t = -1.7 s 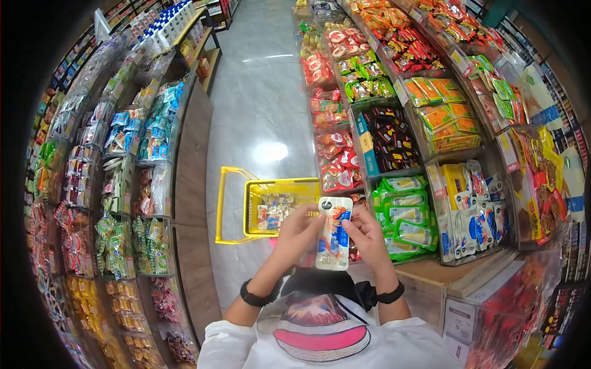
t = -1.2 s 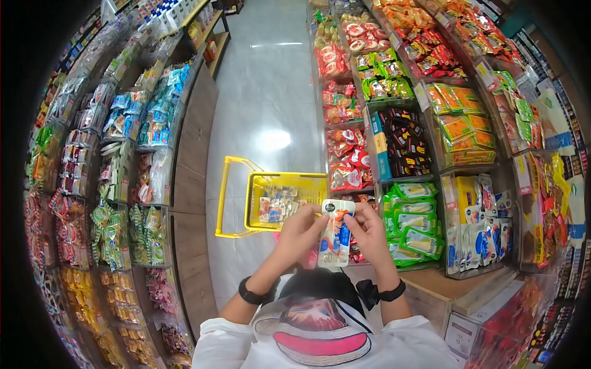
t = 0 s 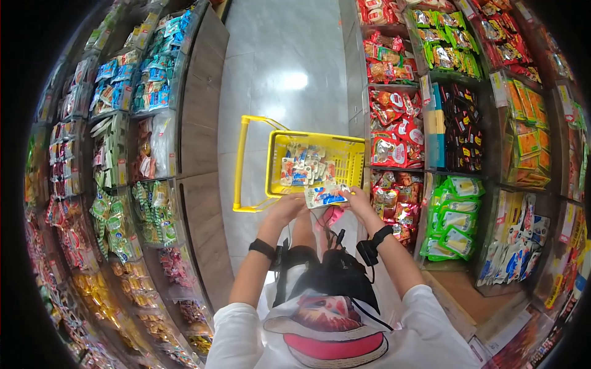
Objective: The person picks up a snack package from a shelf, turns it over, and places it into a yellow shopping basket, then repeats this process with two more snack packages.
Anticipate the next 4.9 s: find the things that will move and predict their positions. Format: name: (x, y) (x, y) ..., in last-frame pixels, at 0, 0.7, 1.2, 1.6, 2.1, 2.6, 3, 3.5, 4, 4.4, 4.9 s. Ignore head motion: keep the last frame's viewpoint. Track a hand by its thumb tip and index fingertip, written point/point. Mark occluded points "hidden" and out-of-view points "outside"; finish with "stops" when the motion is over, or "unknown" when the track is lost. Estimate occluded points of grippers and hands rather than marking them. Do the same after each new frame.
white and blue snack packet: hidden hidden hidden hidden hidden (526, 226) (548, 234) (550, 220) (479, 213) (470, 296) (443, 338)
left hand: (306, 197)/(310, 195) (282, 177)/(284, 180) (389, 167)/(388, 168) (516, 240)/(511, 235) (529, 210)/(524, 213) (523, 229)/(522, 226) (547, 236)/(553, 217) (539, 226)/(542, 208) (518, 191)/(489, 187) (501, 299)/(448, 310) (435, 354)/(414, 357)
right hand: (343, 191)/(342, 193) (326, 186)/(327, 180) (447, 225)/(448, 218) (514, 253)/(518, 251) (523, 236)/(528, 239) (523, 233)/(525, 233) (550, 240)/(550, 242) (566, 229)/(566, 223) (513, 177)/(506, 166) (510, 237)/(510, 228) (464, 320)/(467, 307)

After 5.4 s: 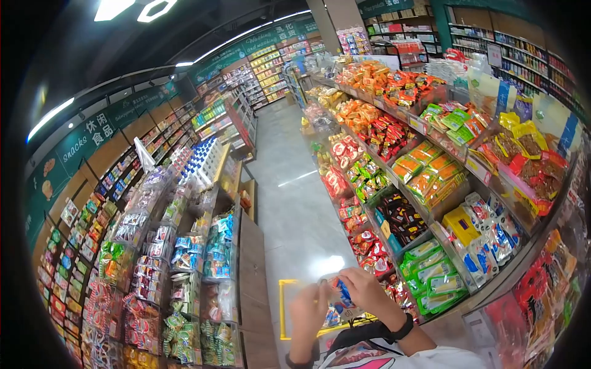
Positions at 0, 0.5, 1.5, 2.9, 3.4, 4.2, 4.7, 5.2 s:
white and blue snack packet: (340, 292) (349, 285) (348, 290) (355, 290) (349, 292) (341, 290) (337, 290) (343, 281)
left hand: (326, 286)/(321, 294) (334, 276)/(333, 289) (329, 280)/(332, 288) (353, 303)/(348, 295) (341, 293)/(344, 286) (334, 290)/(340, 283) (331, 295)/(334, 282) (342, 301)/(343, 297)
right hand: (342, 281)/(341, 276) (361, 288)/(361, 284) (357, 289)/(358, 286) (362, 285)/(362, 282) (360, 289)/(357, 283) (356, 294)/(351, 287) (353, 297)/(351, 291) (358, 293)/(358, 287)

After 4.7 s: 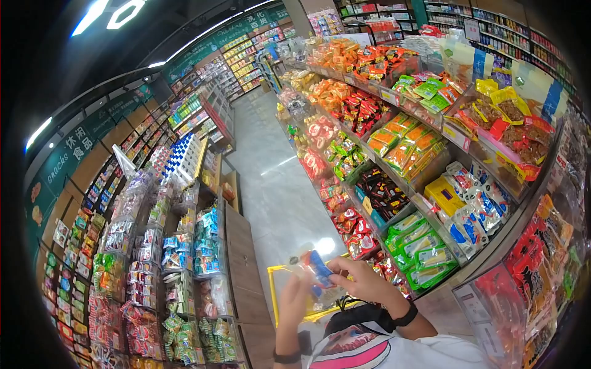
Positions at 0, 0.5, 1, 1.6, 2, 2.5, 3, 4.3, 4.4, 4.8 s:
white and blue snack packet: (315, 271) (321, 262) (318, 261) (308, 262) (300, 269) (274, 248) (278, 244) (306, 284) stops
left hand: (309, 277)/(311, 263) (322, 282)/(322, 278) (327, 286)/(324, 272) (315, 288)/(309, 268) (302, 285)/(304, 276) (275, 267)/(278, 260) (270, 258)/(277, 255) (297, 288)/(302, 286) (295, 287)/(300, 285) (292, 284)/(296, 287)
right hand: (332, 278)/(329, 271) (337, 273)/(337, 266) (339, 272)/(337, 266) (320, 279)/(324, 272) (309, 278)/(312, 272) (273, 260)/(279, 253) (280, 237)/(283, 232) (308, 278)/(313, 277) (307, 280)/(311, 278) (320, 290)/(324, 289)

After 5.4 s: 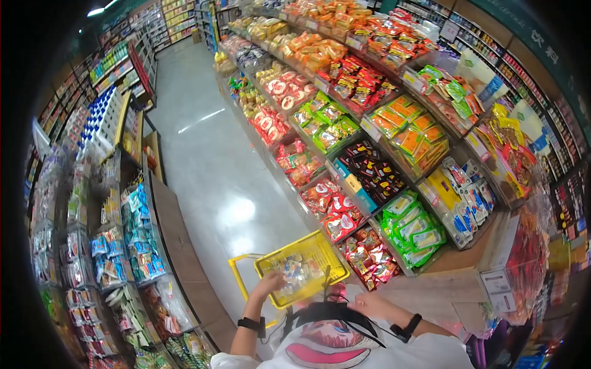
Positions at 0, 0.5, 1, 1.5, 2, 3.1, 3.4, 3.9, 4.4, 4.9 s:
white and red snack packet: hidden hidden hidden hidden hidden hidden (455, 175) (458, 170) (453, 179) (426, 220)
left hand: (283, 276)/(285, 276) (285, 321)/(293, 314) (287, 321)/(288, 317) (291, 310)/(289, 307) (285, 302)/(286, 301) (445, 178)/(445, 177) (445, 174)/(447, 180) (455, 166)/(455, 173) (440, 184)/(437, 180) (408, 235)/(402, 219)
right hand: (349, 308)/(357, 304) (346, 323)/(349, 308) (345, 320)/(341, 316) (362, 321)/(354, 317) (351, 317)/(353, 307) (465, 178)/(466, 177) (462, 174)/(463, 174) (466, 187)/(471, 173) (468, 193)/(478, 178) (438, 226)/(454, 190)

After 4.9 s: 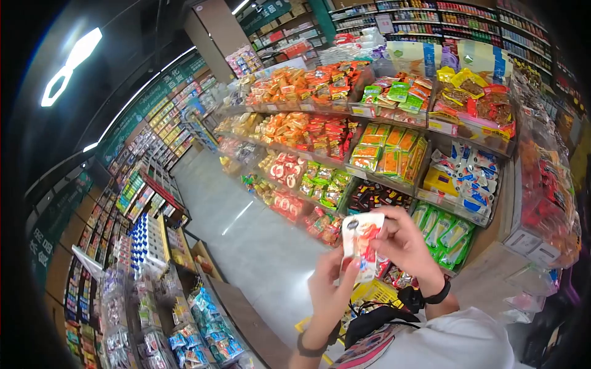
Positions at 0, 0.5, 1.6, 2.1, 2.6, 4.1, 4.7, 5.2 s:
white and red snack packet: (363, 245) (314, 274) (313, 316) (325, 324) (328, 323) (424, 288) (444, 289) (451, 281)
left hand: (355, 261)/(347, 252) (304, 284)/(303, 278) (303, 323)/(305, 323) (314, 325)/(316, 327) (319, 322)/(321, 325) (421, 294)/(418, 295) (438, 297)/(436, 298) (447, 300)/(447, 292)
right hand: (373, 245)/(374, 212) (336, 299)/(336, 295) (330, 330)/(328, 320) (338, 327)/(333, 312) (339, 327)/(335, 318) (432, 280)/(434, 279) (458, 298)/(446, 292) (466, 287)/(455, 278)

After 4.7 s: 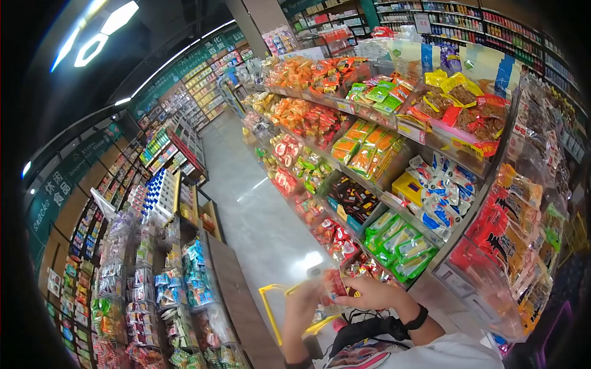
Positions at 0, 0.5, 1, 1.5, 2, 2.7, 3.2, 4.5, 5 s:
white and red snack packet: (330, 285) (343, 282) (341, 288) (337, 295) (336, 292) (307, 280) (308, 289) hidden hidden
left hand: (320, 290)/(320, 291) (335, 298)/(337, 291) (334, 296)/(333, 293) (320, 294)/(317, 289) (315, 295)/(311, 293) (297, 291)/(295, 287) (295, 293)/(295, 293) (292, 307)/(293, 305) (298, 286)/(302, 285)
right hand: (337, 300)/(333, 290) (354, 295)/(349, 281) (359, 299)/(354, 292) (360, 298)/(362, 298) (360, 285)/(356, 282) (324, 266)/(322, 264) (321, 280)/(321, 275) (303, 296)/(306, 293) (385, 277)/(387, 276)

